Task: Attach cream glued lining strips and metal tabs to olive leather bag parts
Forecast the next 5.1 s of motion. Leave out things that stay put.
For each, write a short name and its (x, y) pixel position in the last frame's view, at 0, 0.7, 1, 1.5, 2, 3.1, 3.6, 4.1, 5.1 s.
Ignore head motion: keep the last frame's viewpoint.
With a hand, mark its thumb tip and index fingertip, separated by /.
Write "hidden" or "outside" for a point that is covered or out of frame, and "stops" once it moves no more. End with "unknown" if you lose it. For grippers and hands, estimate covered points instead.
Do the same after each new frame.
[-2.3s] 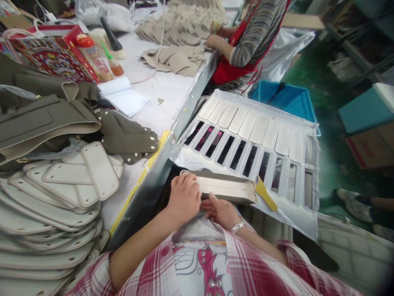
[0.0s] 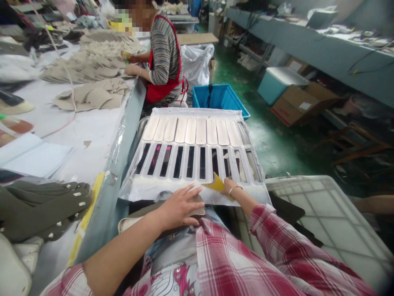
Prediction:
olive leather bag with cream lining strip: (157, 215) (165, 212) (162, 217) (160, 219) (163, 221) (170, 220) (164, 223) (163, 220) (158, 219)
yellow forked plastic tool: (219, 185) (208, 199) (205, 192) (204, 191) (203, 192) (227, 202) (218, 213) (213, 209) (208, 209)
left hand: (197, 224)/(205, 205) (192, 224)/(202, 207) (185, 183)/(184, 185) (189, 184)/(193, 192) (188, 191)/(189, 201) (199, 197)/(199, 197) (203, 224)/(196, 188) (211, 229)/(196, 188) (203, 227)/(191, 186)
right hand: (219, 187)/(222, 186) (205, 188)/(209, 196) (196, 183)/(203, 190) (192, 186)/(201, 189) (190, 188)/(200, 190) (217, 194)/(222, 201) (211, 212)/(214, 211) (209, 209)/(211, 208) (202, 210)/(206, 210)

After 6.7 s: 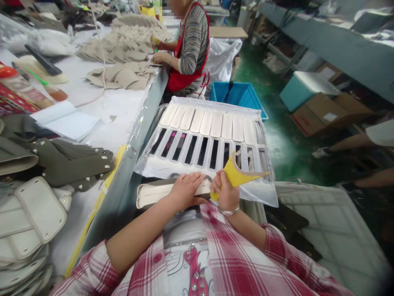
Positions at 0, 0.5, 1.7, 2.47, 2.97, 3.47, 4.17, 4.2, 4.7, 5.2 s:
yellow forked plastic tool: (233, 174) (210, 172) (221, 151) (211, 150) (221, 152) (222, 158) (229, 171) (230, 171) (232, 174) (211, 169)
left hand: (206, 202)/(205, 176) (203, 198)/(204, 177) (208, 202)/(204, 175) (209, 200)/(201, 175) (208, 200)/(203, 176) (207, 201)/(205, 177) (206, 201)/(205, 175) (206, 200)/(205, 175) (210, 199)/(205, 174) (207, 190)/(204, 173)
right hand: (222, 170)/(218, 174) (204, 170)/(203, 172) (212, 149)/(211, 155) (204, 149)/(205, 153) (209, 153)/(208, 159) (215, 157)/(213, 163) (221, 168)/(218, 173) (222, 168)/(219, 173) (223, 169)/(219, 175) (202, 169)/(202, 171)

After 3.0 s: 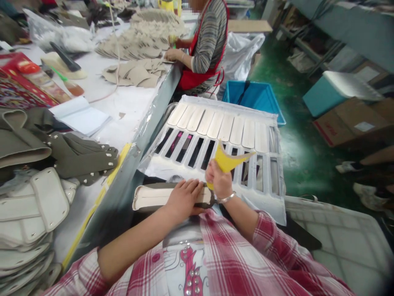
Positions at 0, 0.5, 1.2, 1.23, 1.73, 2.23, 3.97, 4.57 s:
yellow forked plastic tool: (224, 163) (224, 169) (230, 184) (232, 185) (233, 188) (211, 179) (219, 174) (180, 176)
left hand: (205, 211)/(203, 183) (203, 212)/(205, 185) (203, 211)/(205, 184) (203, 211)/(205, 184) (207, 210)/(205, 182) (205, 200)/(205, 181) (211, 203)/(209, 187) (119, 187)/(138, 181)
right hand: (210, 162)/(209, 168) (216, 168)/(214, 173) (222, 180)/(218, 185) (223, 180)/(220, 185) (225, 181)/(219, 187) (202, 178)/(202, 179) (211, 169)/(208, 171) (172, 171)/(180, 177)

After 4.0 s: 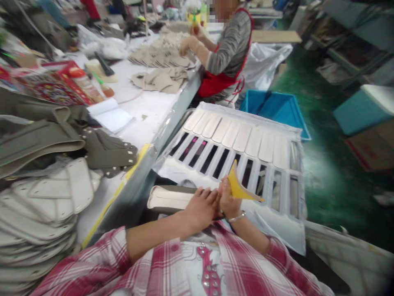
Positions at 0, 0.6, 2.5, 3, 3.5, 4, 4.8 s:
olive leather bag with cream lining strip: (183, 200) (186, 206) (159, 199) (165, 198) (163, 201) (183, 201) (172, 194)
yellow forked plastic tool: (236, 187) (197, 183) (161, 209) (170, 205) (172, 206) (179, 186) (158, 179)
left hand: (224, 216)/(223, 199) (140, 185)/(156, 181) (150, 195)/(149, 201) (152, 198)/(151, 202) (152, 189)/(148, 198) (152, 191)/(156, 181) (152, 188)/(158, 179)
right hand: (228, 181)/(224, 182) (190, 178)/(197, 184) (166, 208)/(166, 198) (167, 199)/(169, 187) (168, 200)/(168, 187) (173, 176)/(183, 180) (146, 178)/(157, 175)

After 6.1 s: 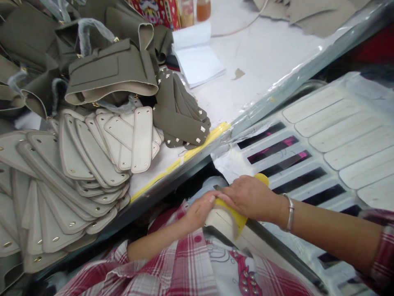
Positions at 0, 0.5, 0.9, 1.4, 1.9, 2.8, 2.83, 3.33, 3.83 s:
olive leather bag with cream lining strip: (252, 243) (257, 264) (246, 265) (239, 258) (241, 263) (228, 246) (227, 245) (228, 243) (247, 255)
yellow forked plastic tool: (238, 207) (256, 247) (258, 264) (249, 264) (252, 268) (239, 280) (237, 277) (237, 273) outside
left hand: (215, 195)/(226, 194) (209, 219)/(200, 213) (204, 217)/(194, 224) (205, 214)/(198, 224) (203, 216)/(194, 224) (203, 218)/(193, 228) (199, 214)/(192, 228) (198, 213)/(190, 224) (186, 214)/(189, 200)
right hand: (219, 195)/(227, 194) (237, 224)/(250, 226) (233, 239)/(244, 238) (239, 243)/(243, 240) (245, 260)/(256, 253) (220, 258)/(224, 234) (221, 258)/(224, 232) (219, 254)/(224, 228) outside

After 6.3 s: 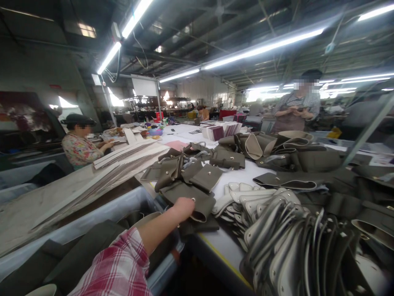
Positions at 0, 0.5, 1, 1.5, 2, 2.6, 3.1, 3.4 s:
open-ended olive leather bag shell: (190, 200) (196, 175) (195, 153) (267, 200) (273, 190) (307, 197) (310, 196) (325, 182)
olive leather bag shell with pocket: (198, 224) (222, 211) stops
left hand: (191, 205)/(192, 206) (196, 159)/(195, 165) (184, 140)/(185, 142) (278, 183)/(260, 156) (305, 176)/(322, 149) (306, 166)/(307, 169) (323, 161)/(323, 164) (308, 133)/(307, 136)

